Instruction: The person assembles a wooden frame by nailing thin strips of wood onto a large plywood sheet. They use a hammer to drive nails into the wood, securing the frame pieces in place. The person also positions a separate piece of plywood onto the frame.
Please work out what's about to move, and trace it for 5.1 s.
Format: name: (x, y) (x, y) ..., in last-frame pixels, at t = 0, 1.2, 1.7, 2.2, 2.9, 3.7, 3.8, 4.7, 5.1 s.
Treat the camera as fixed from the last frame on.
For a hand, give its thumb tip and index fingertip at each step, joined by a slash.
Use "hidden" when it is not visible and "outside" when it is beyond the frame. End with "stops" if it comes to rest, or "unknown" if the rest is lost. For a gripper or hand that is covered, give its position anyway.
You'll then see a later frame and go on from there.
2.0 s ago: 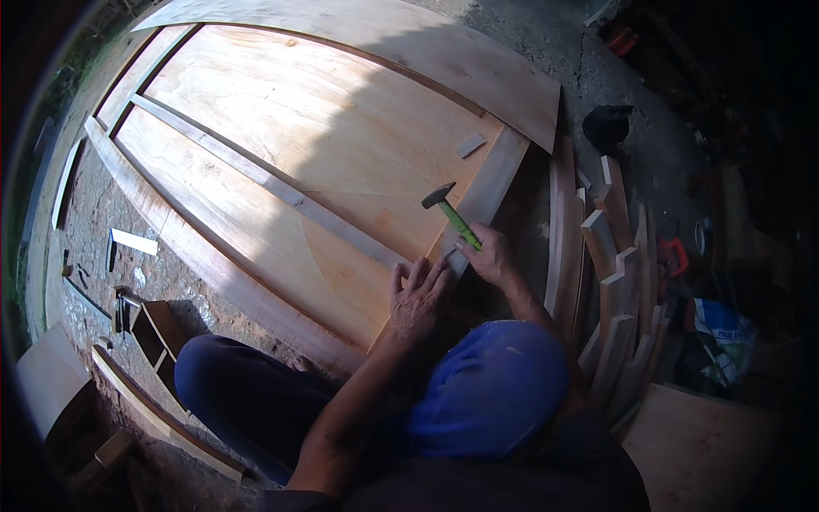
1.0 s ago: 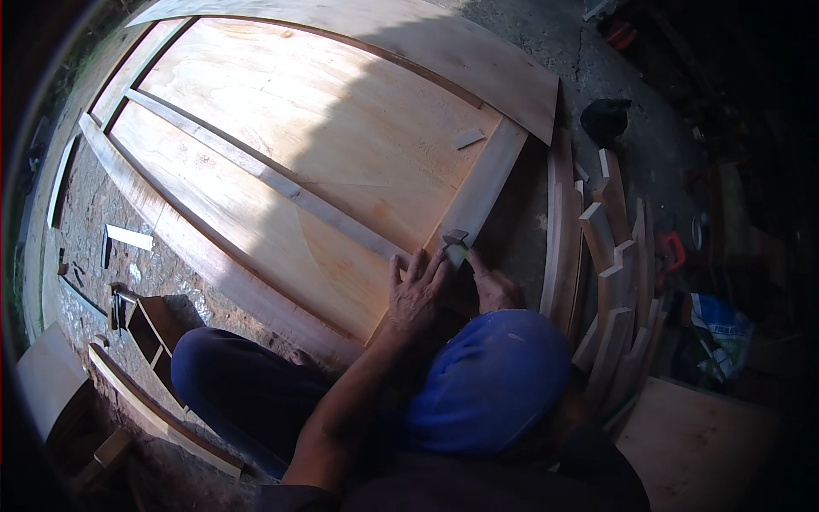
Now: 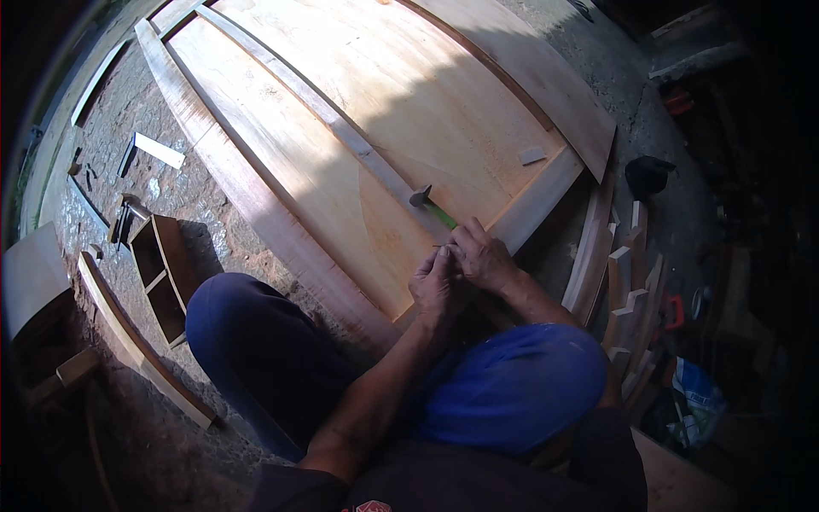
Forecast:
green-handled hammer: (436, 211) (432, 199) (421, 247) (402, 250) (407, 240) (418, 233) (380, 207) (382, 178) (409, 220)
left hand: (442, 248)/(451, 246) (440, 260)/(449, 258) (444, 256)/(455, 254) (446, 255)/(461, 256) (461, 250)/(462, 251) (468, 255)/(452, 247) (467, 254)/(450, 248) (331, 258)/(323, 286) (327, 256)/(325, 284)
right hand: (450, 248)/(456, 242) (479, 218)/(456, 212) (467, 222)/(430, 233) (452, 224)/(421, 238) (451, 216)/(416, 226) (443, 211)/(416, 208) (422, 209)/(393, 198) (432, 200)/(397, 187) (446, 213)/(413, 205)

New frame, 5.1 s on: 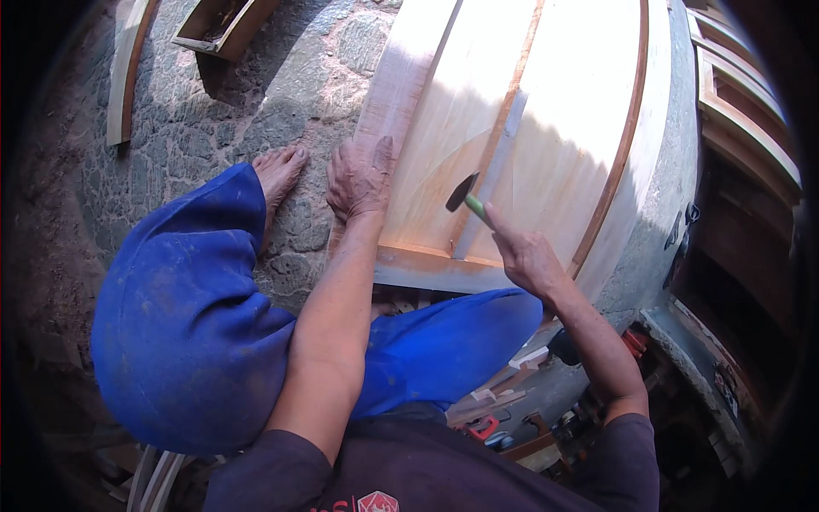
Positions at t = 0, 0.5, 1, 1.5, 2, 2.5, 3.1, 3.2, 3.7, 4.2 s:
green-handled hammer: (475, 206) (498, 159) (468, 235) (481, 206) (496, 191) (462, 239) (466, 235) (503, 205) (467, 225) (509, 233)
left hand: (392, 141)/(356, 150) (386, 142)/(349, 149) (391, 130)/(354, 137) (389, 143)/(352, 147) (388, 143)/(352, 148) (389, 140)/(351, 143) (387, 151)/(350, 154) (387, 147)/(349, 150) (386, 146)/(347, 147) (386, 139)/(343, 119)
right hand: (499, 236)/(490, 203) (515, 206)/(514, 161) (500, 256)/(482, 226) (499, 244)/(496, 207) (502, 239)/(498, 201) (489, 251)/(481, 215) (490, 263)/(480, 230) (505, 247)/(512, 209) (485, 263)/(483, 227) (504, 260)/(511, 254)

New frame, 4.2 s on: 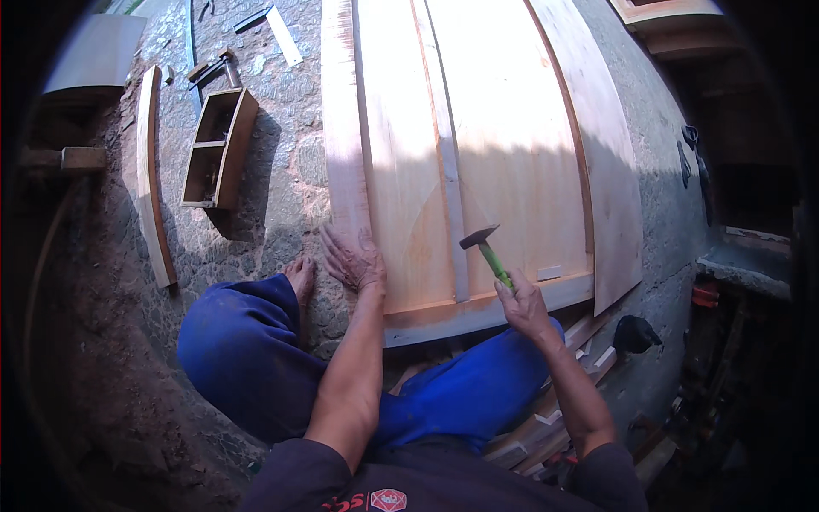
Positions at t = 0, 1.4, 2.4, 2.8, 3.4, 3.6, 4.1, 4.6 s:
green-handled hammer: (491, 259) (559, 396) outside outside outside outside outside hidden
left hand: (363, 228)/(325, 225) (192, 363)/(201, 337) unknown
right hand: (496, 284)/(502, 276) (517, 425)/(520, 413) (407, 45)/(411, 61) outside outside outside outside outside

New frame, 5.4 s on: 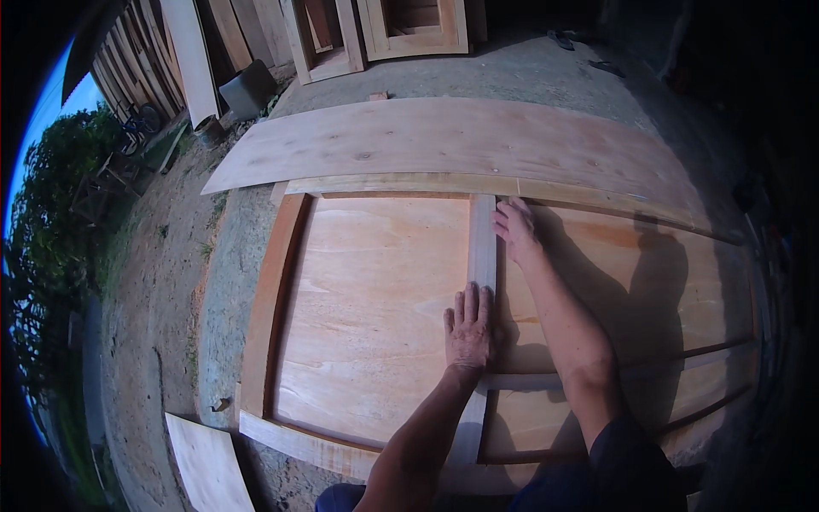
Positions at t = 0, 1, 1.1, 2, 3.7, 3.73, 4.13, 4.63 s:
small square plywood panel: (209, 467) (216, 465) (240, 467) (240, 343) (363, 352) (359, 355) (372, 356) (354, 342)
left hand: (499, 328)/(484, 288) outside outside (223, 497)/(224, 480) (265, 433)/(254, 434) (263, 430)/(248, 429) (257, 415)/(240, 404) (233, 391)/(223, 384)
right hand: (504, 203)/(508, 198) (454, 303)/(455, 284) (451, 311)/(452, 291) (398, 399)/(396, 368) (467, 435)/(480, 397) (469, 436)/(483, 398) (465, 492)/(463, 466) (455, 479)/(446, 459)

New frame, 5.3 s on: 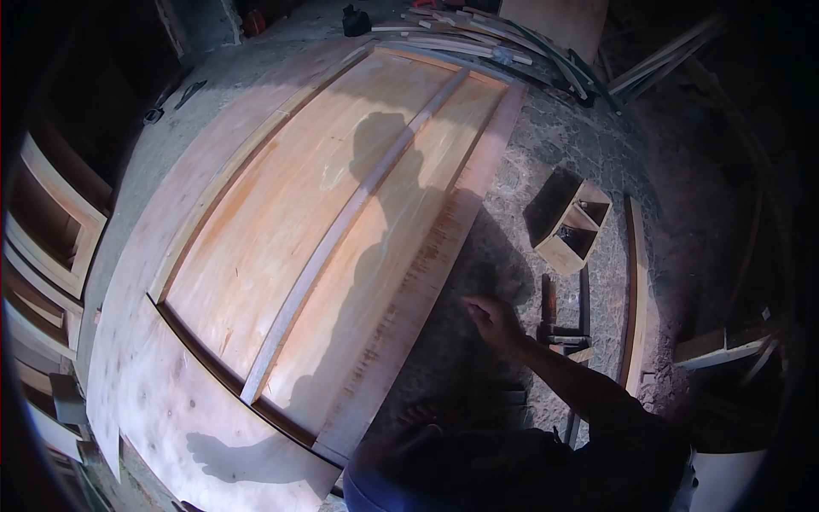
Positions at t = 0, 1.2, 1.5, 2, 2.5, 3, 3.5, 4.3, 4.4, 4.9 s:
left hand: (182, 495)/(170, 492) outside outside unknown
right hand: (470, 310)/(463, 301) (466, 501)/(475, 489) (580, 484)/(570, 482) (769, 368)/(753, 374) (730, 139)/(724, 152) (674, 68)/(672, 77) (635, 37)/(632, 43) (370, 4)/(366, 8) (354, 9)/(351, 13) outside/(366, 5)

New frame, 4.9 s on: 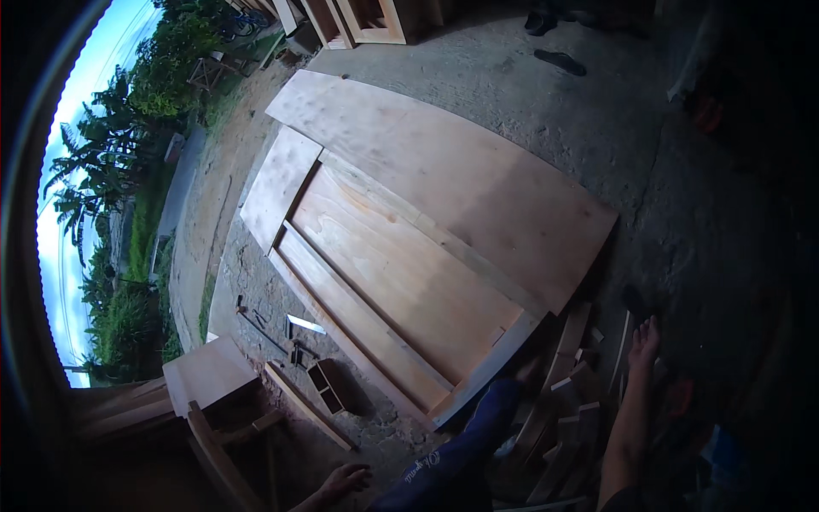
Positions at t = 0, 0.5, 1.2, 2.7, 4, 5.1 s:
black plastic bag: (635, 305) (560, 443) (364, 391) (299, 309) (329, 343) (260, 315)
left hand: (364, 471)/(369, 467) (345, 493)/(351, 487) (303, 478)/(310, 476) (196, 265)/(201, 265) (269, 226)/(273, 223) (246, 247)/(251, 245)
right hand: (655, 319)/(653, 314) (602, 453)/(619, 428) (358, 391)/(369, 377) (292, 322)/(297, 321) (334, 340)/(340, 341) (242, 290)/(245, 284)

